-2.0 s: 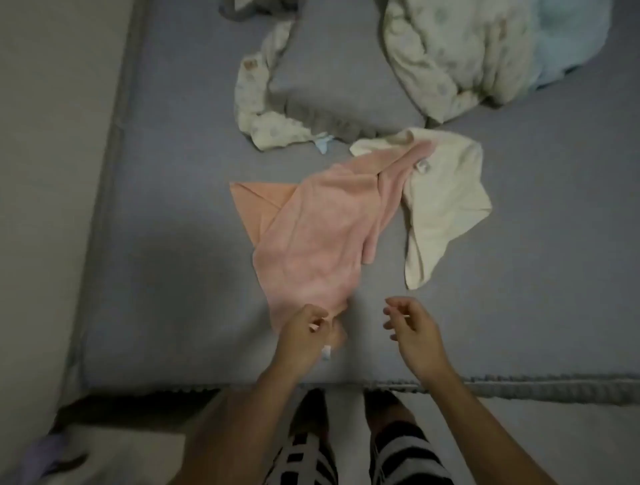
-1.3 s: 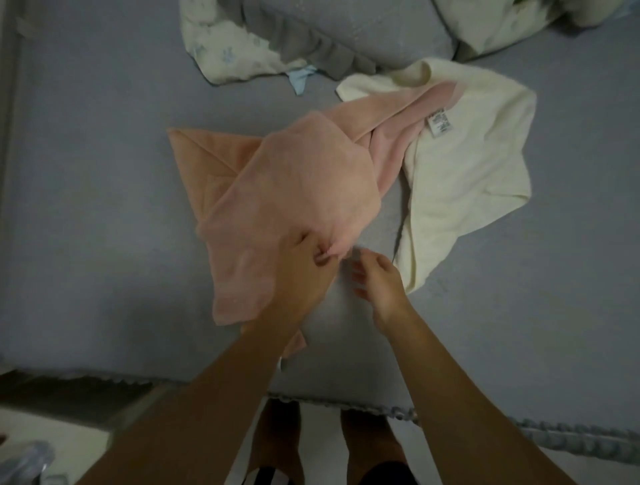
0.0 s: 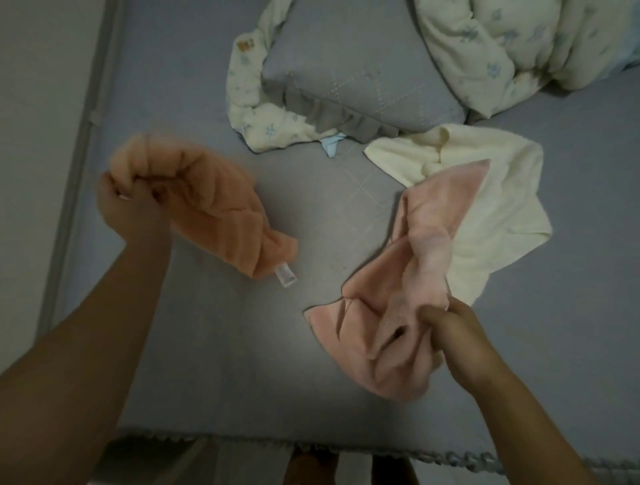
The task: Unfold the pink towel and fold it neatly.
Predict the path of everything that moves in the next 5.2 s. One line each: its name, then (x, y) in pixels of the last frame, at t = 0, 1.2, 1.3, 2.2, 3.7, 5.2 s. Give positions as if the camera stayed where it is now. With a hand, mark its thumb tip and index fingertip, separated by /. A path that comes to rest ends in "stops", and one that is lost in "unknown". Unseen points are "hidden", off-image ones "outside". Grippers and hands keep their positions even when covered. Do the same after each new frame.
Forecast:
pink towel: (402, 290) (330, 324) (330, 318) (316, 353) (344, 272) (337, 272)
left hand: (140, 188)/(134, 187) (304, 293)/(292, 289) (310, 295)/(300, 299) (306, 315)/(304, 312) (279, 257)/(284, 253) (277, 288)/(281, 281)
right hand: (419, 312)/(408, 296) (380, 332)/(376, 348) (364, 323)/(365, 328) (353, 332)/(351, 338) (419, 282)/(418, 280) (375, 278)/(371, 273)

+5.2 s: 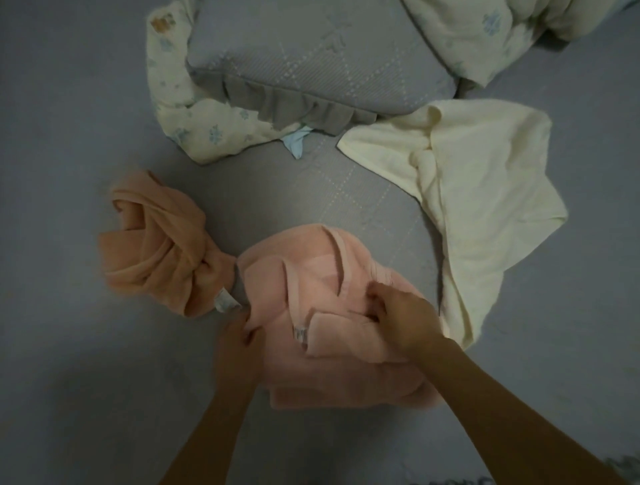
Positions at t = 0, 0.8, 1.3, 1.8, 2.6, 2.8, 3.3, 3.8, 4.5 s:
pink towel: (330, 320) (336, 328) (331, 334) (339, 317) (351, 330) (360, 359) (363, 355) (364, 374) (354, 362)
left hand: (256, 333)/(260, 324) (256, 321)/(249, 319) (248, 305)/(244, 303) (253, 316)/(257, 319) (259, 418)/(261, 421) (265, 455)/(270, 462) (303, 476)/(299, 469) (264, 394)/(263, 404) (230, 314)/(230, 321)
right hand: (373, 301)/(368, 294) (393, 277)/(394, 264) (365, 310)/(368, 307) (411, 278)/(426, 278) (470, 367)/(463, 375) (480, 392)/(494, 413) (474, 375)/(491, 391) (439, 328)/(444, 316) (415, 253)/(412, 248)

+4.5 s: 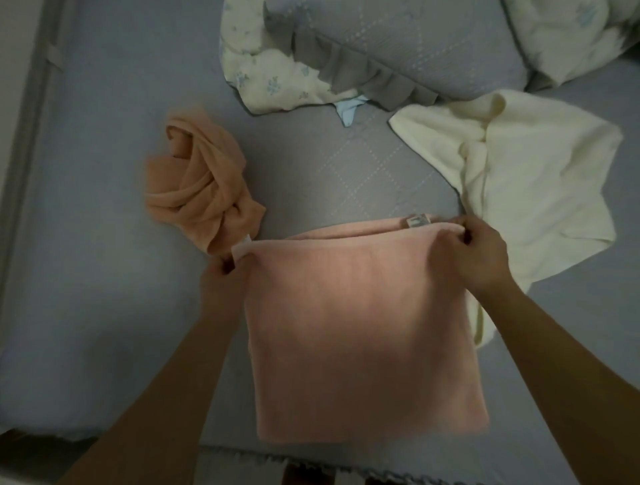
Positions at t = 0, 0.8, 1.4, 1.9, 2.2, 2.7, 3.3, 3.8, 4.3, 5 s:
pink towel: (360, 330) (361, 297) (358, 287) (359, 287) (361, 281) (356, 287) (359, 354) (361, 343) (357, 311) (353, 308)
left hand: (251, 258)/(250, 266) (264, 206)/(269, 208) (253, 207)/(252, 202) (288, 189)/(284, 188) (285, 195)/(288, 181) (266, 368)/(255, 339) (256, 454)/(256, 461) (231, 328)/(235, 337) (261, 284)/(266, 292) (264, 275)/(265, 276)
right hand: (445, 239)/(443, 234) (449, 218)/(453, 198) (458, 191)/(458, 178) (443, 182)/(442, 181) (450, 188)/(448, 170) (444, 392)/(452, 364) (472, 462)/(478, 464) (504, 324)/(506, 333) (457, 280)/(466, 277) (440, 331)/(458, 332)

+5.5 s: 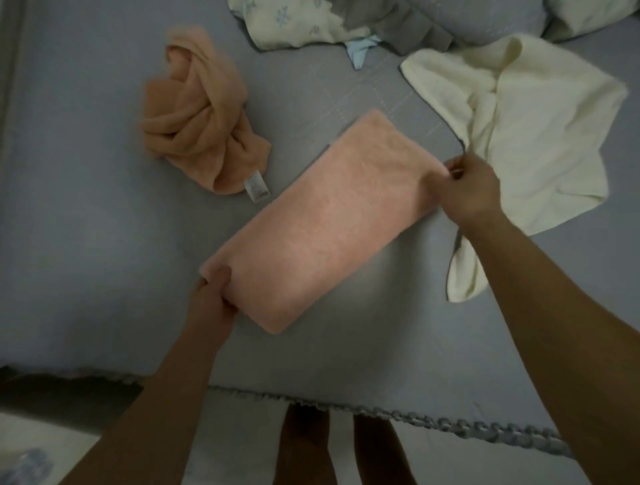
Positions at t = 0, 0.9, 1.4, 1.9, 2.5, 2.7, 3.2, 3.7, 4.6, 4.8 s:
pink towel: (325, 220) (335, 277) (343, 242) (341, 231) (343, 224) (342, 211) (342, 220) (341, 222) (336, 218) (336, 218)
left hand: (231, 271)/(235, 265) (312, 360)/(302, 351) (288, 275)/(302, 260) (300, 216)/(293, 187) (306, 170)/(305, 173) (301, 149)/(297, 153) (300, 164)/(302, 172) (296, 162)/(297, 170) (331, 224)/(330, 195) (322, 224)/(320, 188)
right hand: (430, 178)/(439, 175) (374, 377)/(374, 364) (403, 245)/(391, 269) (385, 219)/(388, 219) (376, 182)/(379, 180) (378, 162)/(381, 162) (379, 176)/(379, 176) (371, 176)/(374, 173) (349, 199)/(360, 166) (360, 229)/(377, 197)

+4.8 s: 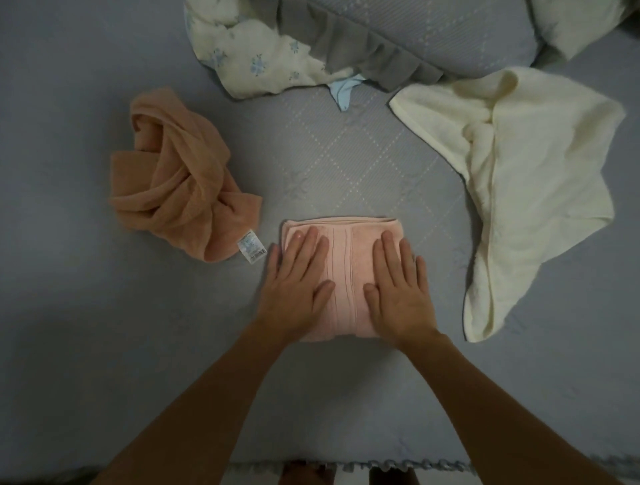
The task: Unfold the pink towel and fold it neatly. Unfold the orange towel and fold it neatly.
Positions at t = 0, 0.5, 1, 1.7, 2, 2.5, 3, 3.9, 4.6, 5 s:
pink towel: (344, 278) (344, 282) (231, 357) (69, 319) stops
orange towel: (180, 178) (180, 178) (180, 178) (179, 173) (213, 161) (295, 289) (341, 354) (382, 378) (369, 360) (358, 362)
left hand: (328, 281)/(320, 241) (300, 282)/(279, 275) (170, 369)/(193, 358) (87, 394)/(60, 359) (137, 388)/(105, 353) (237, 328)/(216, 298) (329, 454)/(323, 406) (338, 417)/(348, 418) (315, 389)/(325, 381) (306, 404)/(334, 381)
right hand: (369, 283)/(381, 245) (395, 288)/(396, 289) (279, 361)/(278, 365) (132, 252)/(187, 198) (178, 197)/(240, 158) (293, 299)/(285, 276) (386, 393)/(360, 381) (445, 413)/(440, 407) (414, 365)/(415, 368) (387, 371)/(389, 365)

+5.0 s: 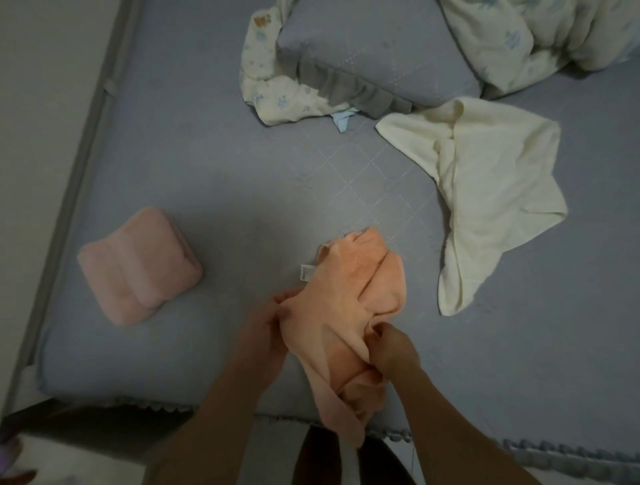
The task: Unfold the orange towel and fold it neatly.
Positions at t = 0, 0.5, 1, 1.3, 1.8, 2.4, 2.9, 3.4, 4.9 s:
orange towel: (343, 322) (350, 170) (337, 283) (336, 315) (334, 308) (347, 313) (345, 302) (341, 310) (341, 321)
left hand: (288, 313)/(309, 296) (154, 114)/(174, 94) (244, 362)/(238, 345) (252, 346)/(248, 337) (275, 245)/(273, 256) (270, 237)/(263, 230) (290, 248)/(281, 248) (270, 273)/(266, 275) (263, 374)/(261, 382)
right hand: (368, 332)/(372, 334) (531, 85)/(476, 114) (420, 350)/(418, 348) (417, 342)/(418, 357) (359, 232)/(364, 234) (420, 265)/(422, 273) (436, 280)/(431, 281) (411, 275)/(415, 284) (436, 423)/(435, 428)

